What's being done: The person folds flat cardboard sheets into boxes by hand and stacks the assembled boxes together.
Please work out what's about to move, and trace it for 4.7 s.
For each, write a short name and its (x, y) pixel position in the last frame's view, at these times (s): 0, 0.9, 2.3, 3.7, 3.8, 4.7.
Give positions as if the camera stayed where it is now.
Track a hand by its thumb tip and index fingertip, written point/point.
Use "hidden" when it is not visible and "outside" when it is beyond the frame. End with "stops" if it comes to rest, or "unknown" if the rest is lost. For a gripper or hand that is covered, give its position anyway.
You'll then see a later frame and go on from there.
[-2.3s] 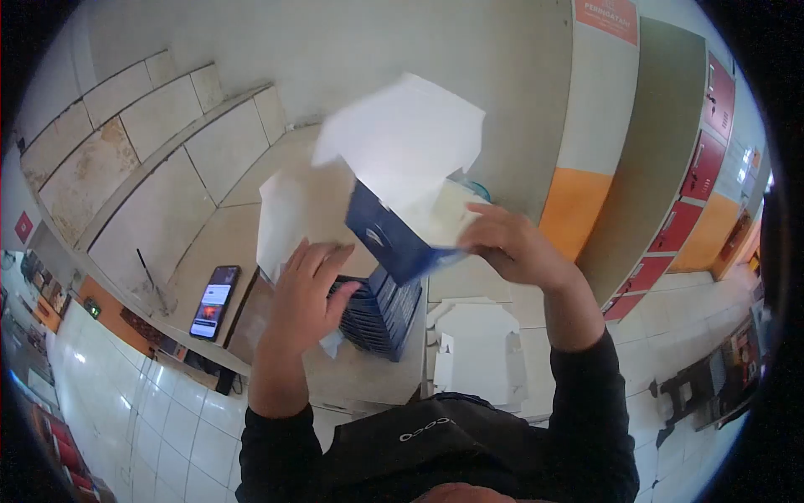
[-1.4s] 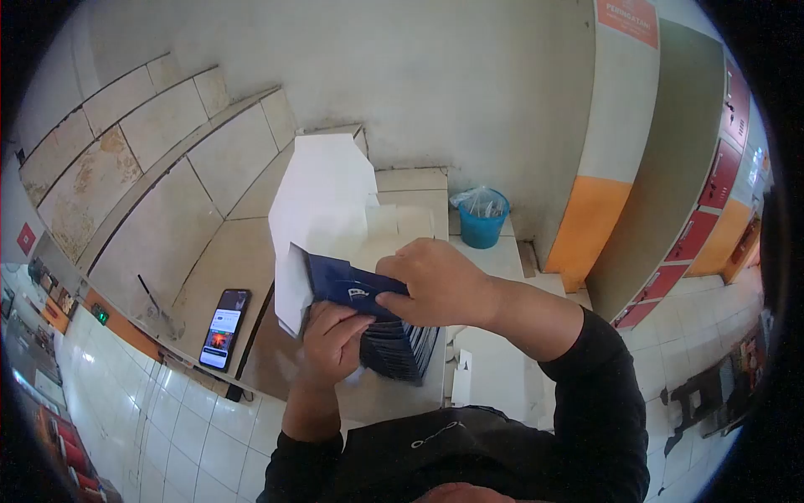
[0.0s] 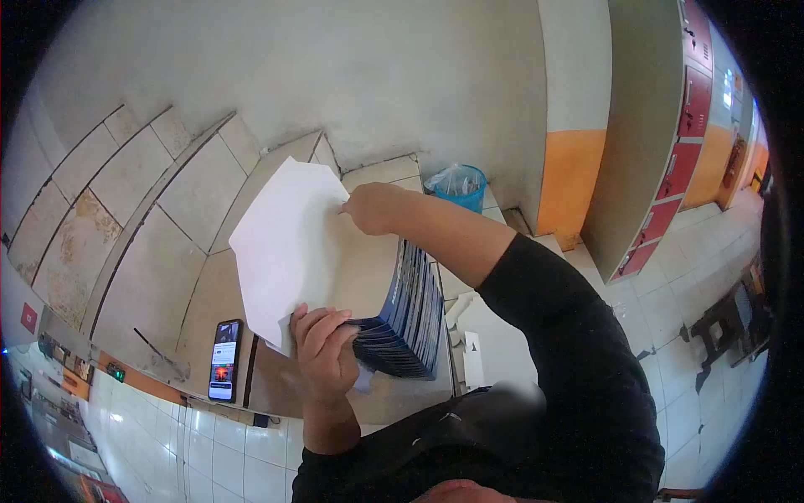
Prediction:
blue and white cardboard box: (337, 255) (380, 227) stops
blue and white cardboard box: (496, 350) (496, 350) (554, 369) (544, 321) (554, 332) (560, 326)
left hand: (349, 331)/(352, 331) (359, 343)/(337, 321) (539, 367)/(544, 367) (550, 329)/(553, 320) (555, 332)/(557, 320) (574, 343)/(574, 332)
right hand: (361, 214)/(347, 214) (493, 346)/(494, 338) (583, 340)/(586, 338) (560, 359)/(575, 333) (579, 358)/(582, 345) (573, 358)/(573, 354)

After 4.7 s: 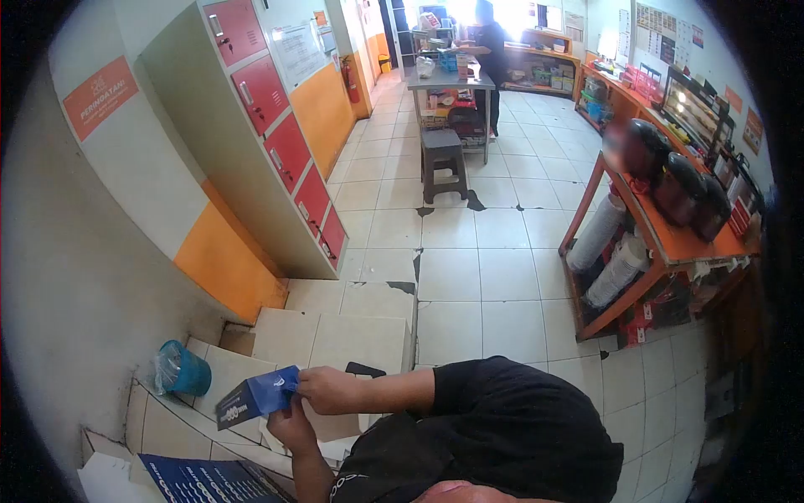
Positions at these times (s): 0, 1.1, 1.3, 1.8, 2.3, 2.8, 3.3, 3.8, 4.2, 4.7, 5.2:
blue and white cardboard box: (274, 400) (272, 403) (274, 402) (279, 402) (291, 395) (325, 404) (325, 426) (294, 418) (224, 428) outside outside
left hand: (295, 393)/(288, 387) (264, 411)/(266, 390) (275, 405)/(268, 394) (303, 405)/(292, 395) (304, 415)/(295, 402) (331, 449)/(330, 436) (337, 457)/(332, 441) (323, 477)/(310, 465) outside/(226, 498) outside outside
right hand: (310, 399)/(308, 396) (319, 410)/(283, 407) (313, 400)/(291, 380) (312, 408)/(299, 398) (303, 418)/(292, 409) (285, 402)/(282, 401) (294, 433)/(289, 441) (287, 414)/(281, 410) (257, 424)/(252, 422) (139, 483)/(130, 492) outside

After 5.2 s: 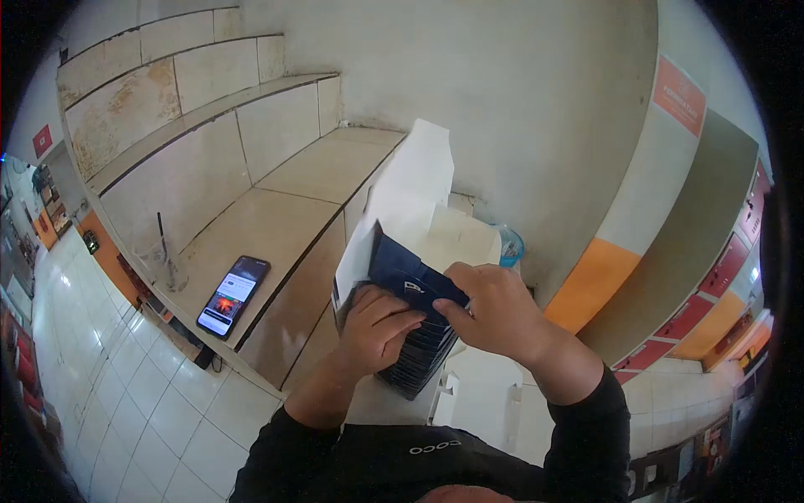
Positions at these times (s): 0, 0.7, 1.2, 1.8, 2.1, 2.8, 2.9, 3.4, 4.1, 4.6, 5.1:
blue and white cardboard box: (425, 251) (416, 245) (420, 251) (439, 263) (433, 243) stops
blue and white cardboard box: (481, 400) (481, 400) (481, 400) (481, 400) (481, 400) (515, 375) (523, 373) (532, 417) (522, 372) (520, 390) (541, 393)
left hand: (415, 325)/(419, 317) (415, 317)/(415, 311) (423, 316)/(419, 317) (426, 318)/(420, 316) (406, 287)/(400, 283) (482, 389)/(493, 373) (493, 386)/(500, 366) (498, 403)/(500, 398) (480, 381)/(497, 378) (486, 389)/(500, 371) (508, 395)/(506, 395)
right hand: (443, 307)/(454, 287) (433, 293)/(441, 285) (448, 226)/(448, 206) (503, 223)/(503, 213) (469, 432)/(469, 410) (516, 404)/(514, 398) (537, 400)/(535, 395) (546, 414)/(545, 423) (517, 406)/(514, 402) (548, 387)/(549, 386) (559, 391)/(565, 389)

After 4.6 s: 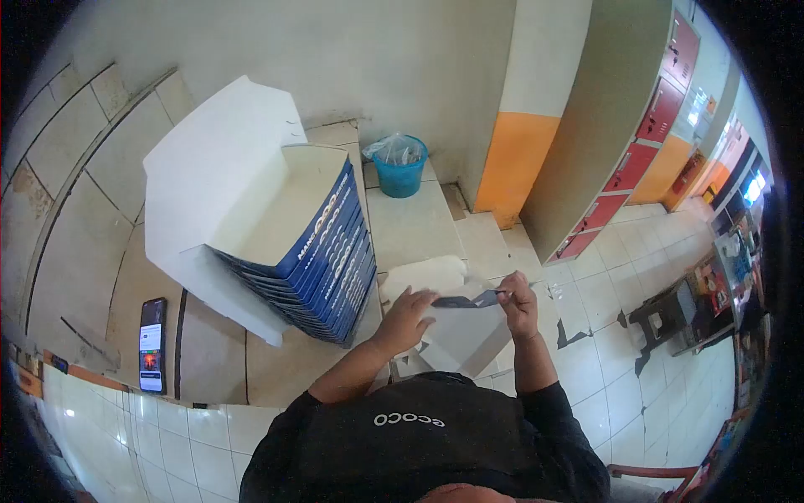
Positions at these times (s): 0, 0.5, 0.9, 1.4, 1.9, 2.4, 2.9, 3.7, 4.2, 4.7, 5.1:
blue and white cardboard box: (462, 314) (480, 320) (470, 341) (456, 261) (446, 273) (453, 257) (467, 285) (450, 278) (469, 335) (462, 355) (475, 325)
left hand: (430, 319)/(435, 296) (450, 325)/(449, 325) (459, 336)/(460, 344) (461, 293)/(464, 283) (458, 294)/(457, 286) (461, 308)/(473, 301) (471, 282)/(477, 273) (463, 302)/(466, 285) (447, 370)/(462, 365) (451, 369)/(465, 361) (437, 361)/(444, 343)
right hand: (497, 295)/(498, 293) (505, 305)/(512, 300) (488, 323)/(492, 317) (460, 323)/(492, 277) (482, 313)/(481, 302) (497, 294)/(499, 280) (500, 309)/(494, 283) (466, 315)/(475, 293) (487, 315)/(487, 308) (475, 328)/(476, 324) (504, 315)/(505, 301)

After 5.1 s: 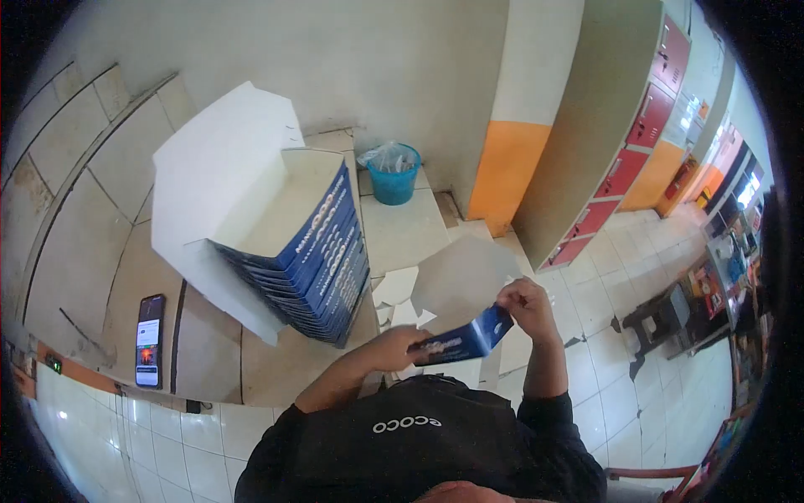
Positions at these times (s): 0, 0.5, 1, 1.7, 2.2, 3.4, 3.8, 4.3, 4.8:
blue and white cardboard box: (465, 321) (451, 157) (238, 183) (229, 202) (243, 197) (289, 214) stops
blue and white cardboard box: hidden (427, 345) (427, 345) (427, 345) (427, 345) (427, 345) (427, 345) (453, 323) (496, 296)
left hand: (429, 358)/(436, 341) (278, 268)/(271, 236) (257, 269)/(253, 258) (269, 267)/(268, 260) (264, 261)/(258, 257) (290, 286)/(282, 287) (301, 305)/(283, 283) (435, 342)/(442, 324) (435, 317)/(446, 307)
right hand: (494, 312)/(494, 299) (493, 239)/(489, 224) (309, 182)/(294, 171) (271, 237)/(270, 221) (281, 253)/(281, 239) (314, 172)/(317, 164) (420, 255)/(427, 244) (460, 357)/(456, 347) (545, 311)/(545, 303)

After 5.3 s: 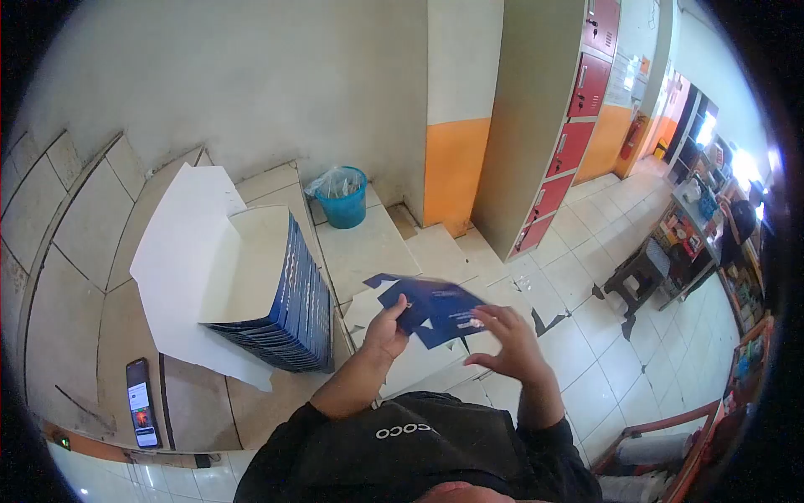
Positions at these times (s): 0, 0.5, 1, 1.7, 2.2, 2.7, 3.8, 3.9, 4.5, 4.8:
blue and white cardboard box: (430, 309) (417, 323) (418, 323) (443, 350) (453, 298) (387, 292) (438, 363) (436, 371) (430, 350) hidden
left hand: (405, 297)/(412, 297) (431, 325)/(434, 316) (428, 347)/(434, 342) (436, 378)/(449, 364) (370, 343)/(403, 331) (416, 311)/(412, 299) (431, 389)/(434, 381) (428, 391)/(432, 382) (292, 346)/(284, 324) (246, 331)/(248, 322)
right hand: (470, 351)/(474, 314) (461, 340)/(458, 339) (436, 347)/(434, 334) (449, 348)/(443, 346) (521, 268)/(511, 267) (444, 320)/(448, 305) (436, 334)/(436, 333) (434, 341)/(434, 342) (462, 340)/(462, 324) (246, 207)/(272, 212)

